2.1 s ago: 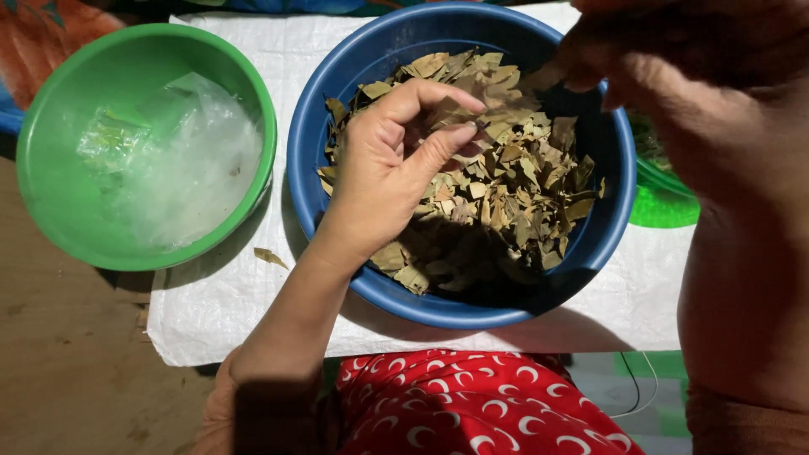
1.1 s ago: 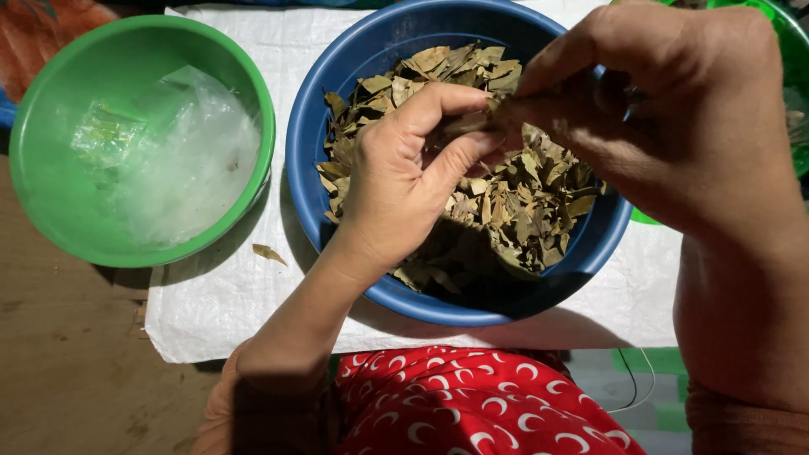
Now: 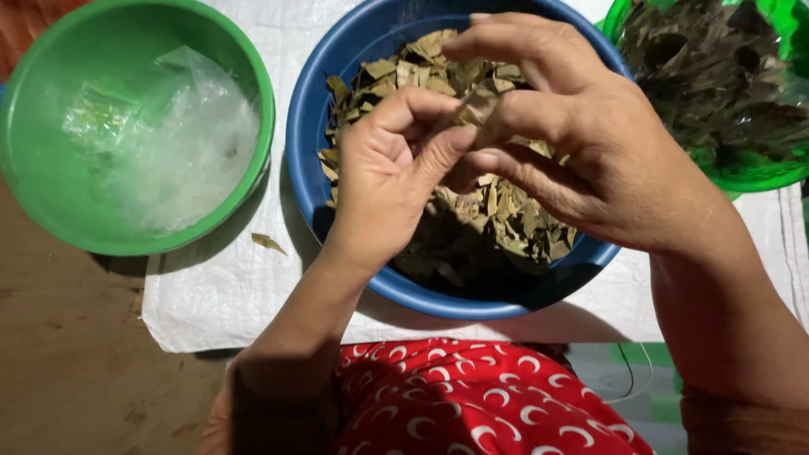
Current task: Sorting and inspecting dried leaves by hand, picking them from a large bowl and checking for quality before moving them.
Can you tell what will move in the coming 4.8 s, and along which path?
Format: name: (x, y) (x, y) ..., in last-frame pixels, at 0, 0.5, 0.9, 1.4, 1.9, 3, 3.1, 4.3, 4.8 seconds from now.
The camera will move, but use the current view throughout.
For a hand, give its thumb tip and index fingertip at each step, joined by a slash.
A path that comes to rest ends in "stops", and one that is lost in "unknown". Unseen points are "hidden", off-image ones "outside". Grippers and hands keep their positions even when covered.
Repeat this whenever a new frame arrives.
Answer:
small clear plastic bag of dried leaves: (468, 116) (409, 112) (428, 124) (468, 122) (463, 130) (453, 138) (456, 138) (412, 120) (468, 149)
dark dried leaf pieces: hidden hidden hidden (544, 91) (499, 98) (474, 125) (474, 130) hidden hidden
left hand: (469, 128)/(466, 111) (397, 126)/(393, 119) (405, 129)/(401, 109) (441, 123)/(443, 109) (438, 122)/(444, 113) (489, 152)/(401, 27) (481, 143)/(398, 21) (417, 141)/(419, 119) (463, 171)/(471, 132)
right hand: (475, 156)/(475, 146) (439, 233)/(433, 222) (433, 230)/(413, 220) (553, 102)/(553, 64) (522, 109)/(545, 96) (480, 137)/(491, 128) (488, 136)/(500, 125) (471, 223)/(456, 213) (520, 117)/(531, 107)

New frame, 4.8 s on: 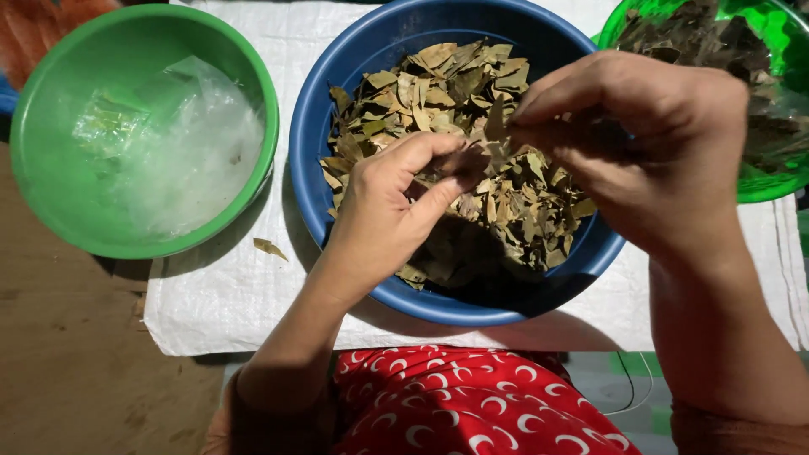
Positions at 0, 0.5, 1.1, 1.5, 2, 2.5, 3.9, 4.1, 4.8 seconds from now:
small clear plastic bag of dried leaves: (465, 159) (461, 155) (454, 162) (436, 177) (458, 174) (436, 166) (436, 161) (430, 175) (711, 153)
olive dried leaf piece: (497, 124) (497, 134) (481, 148) hidden hidden hidden hidden hidden hidden
left hand: (460, 181)/(468, 143) (461, 179)/(467, 145) (468, 171)/(470, 142) (451, 143)/(451, 138) (474, 199)/(472, 175) (445, 177)/(445, 173) (438, 180)/(455, 150) (441, 188)/(460, 158) (449, 249)/(443, 189)
right hand: (513, 129)/(524, 121) (509, 136)/(524, 154) (484, 166)/(486, 158) (441, 201)/(440, 191) (472, 196)/(478, 177) (499, 183)/(482, 170) (454, 175)/(444, 141) (448, 184)/(447, 176) (805, 181)/outside

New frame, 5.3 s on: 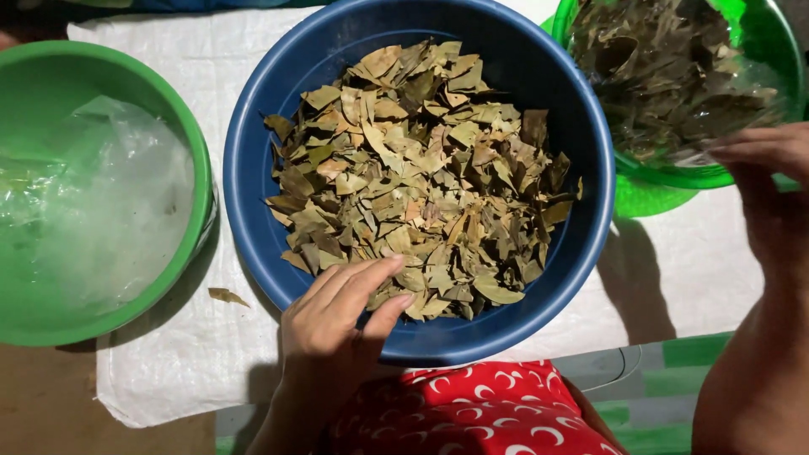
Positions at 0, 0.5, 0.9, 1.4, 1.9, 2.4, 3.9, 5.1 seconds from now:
small clear plastic bag of dried leaves: (703, 147) (671, 141) hidden hidden hidden hidden hidden hidden
small clear plastic bag: hidden hidden hidden hidden hidden (51, 127) (384, 208) (395, 182)
left hand: (406, 294)/(402, 264) (410, 296)/(402, 264) (411, 294)/(405, 261) (64, 172)/(40, 140) (128, 126)/(102, 162) (89, 150)/(69, 114) (365, 236)/(362, 226) (388, 197)/(378, 189)
right hand: (716, 148)/(711, 155) (674, 147)/(657, 141) (480, 179)/(499, 163) (465, 231)/(462, 220) (474, 242)/(463, 220) (471, 244)/(458, 215) (443, 218)/(453, 179) (430, 101)/(450, 35)

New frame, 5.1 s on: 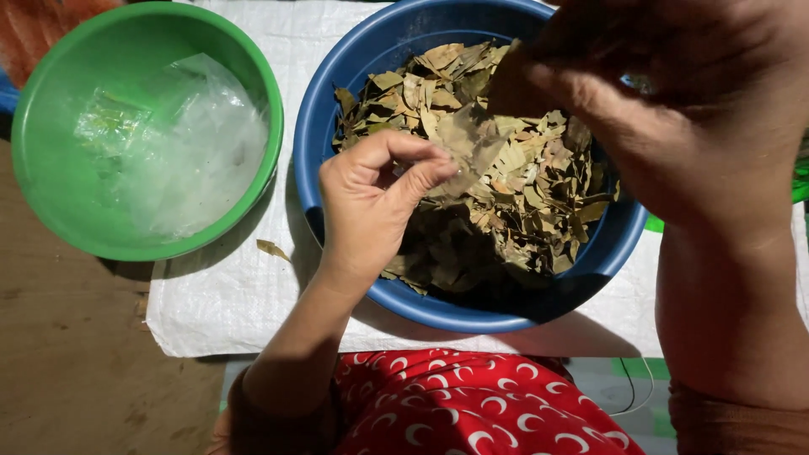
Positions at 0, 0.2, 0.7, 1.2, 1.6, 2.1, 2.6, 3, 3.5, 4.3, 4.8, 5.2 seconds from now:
small clear plastic bag: (463, 152) (468, 157) (463, 162) (442, 162) (434, 153) (414, 152) (406, 155) (429, 155) (446, 157) (440, 168) (437, 178) (436, 181)
brown dried leaf: (511, 83) (498, 120) (471, 136) hidden hidden hidden hidden hidden hidden hidden hidden hidden
dried leaf with stem: hidden hidden hidden hidden hidden hidden hidden (488, 146) (478, 104) (468, 136) (446, 159) hidden
left hand: (454, 165)/(446, 156) (460, 170)/(448, 157) (448, 163)/(439, 148) (417, 151)/(420, 151) (424, 160)/(408, 126) (388, 153)/(386, 151) (394, 164)/(387, 151) (414, 166)/(409, 161) (427, 177)/(419, 168) (429, 169)/(426, 162) (426, 171)/(424, 161) (426, 173)/(434, 166)
right hand: (518, 73)/(549, 15) (492, 97)/(509, 80) (485, 120)/(499, 111) (541, 120)/(521, 142) (549, 118)/(516, 85) (484, 203)/(466, 196) (457, 179)/(470, 176) (504, 158)/(492, 128) (481, 103)/(495, 93) (496, 125)/(453, 112) (453, 151)/(462, 134) (479, 186)/(420, 96)

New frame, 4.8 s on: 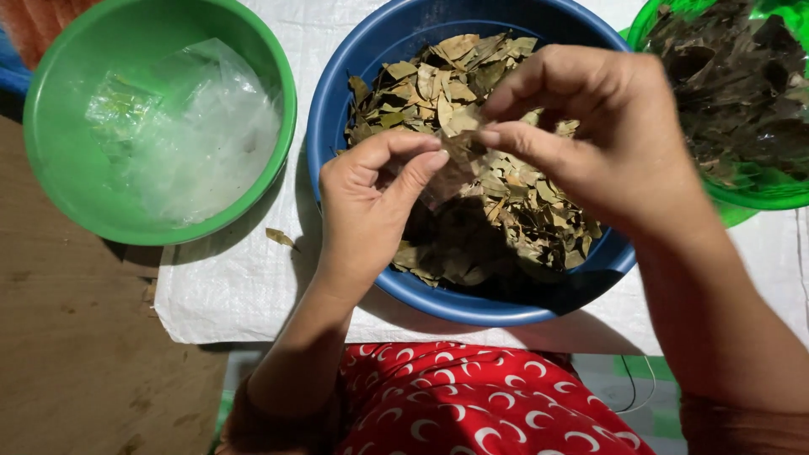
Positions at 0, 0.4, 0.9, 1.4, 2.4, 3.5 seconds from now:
small clear plastic bag: (455, 164) (454, 167) (464, 149) (467, 178) (495, 197) (468, 172)
small bunch of dried leaves: hidden hidden hidden hidden (520, 150) (560, 124)
left hand: (444, 157)/(442, 147) (444, 159)/(453, 152) (461, 163)/(453, 140) (456, 197)/(455, 180) (476, 198)/(478, 187) (454, 161)/(463, 158)
right hand: (473, 136)/(483, 118) (497, 174)/(444, 77) (494, 131)/(502, 47) (523, 146)/(530, 150) (534, 137)/(538, 122) (562, 129)/(589, 103)

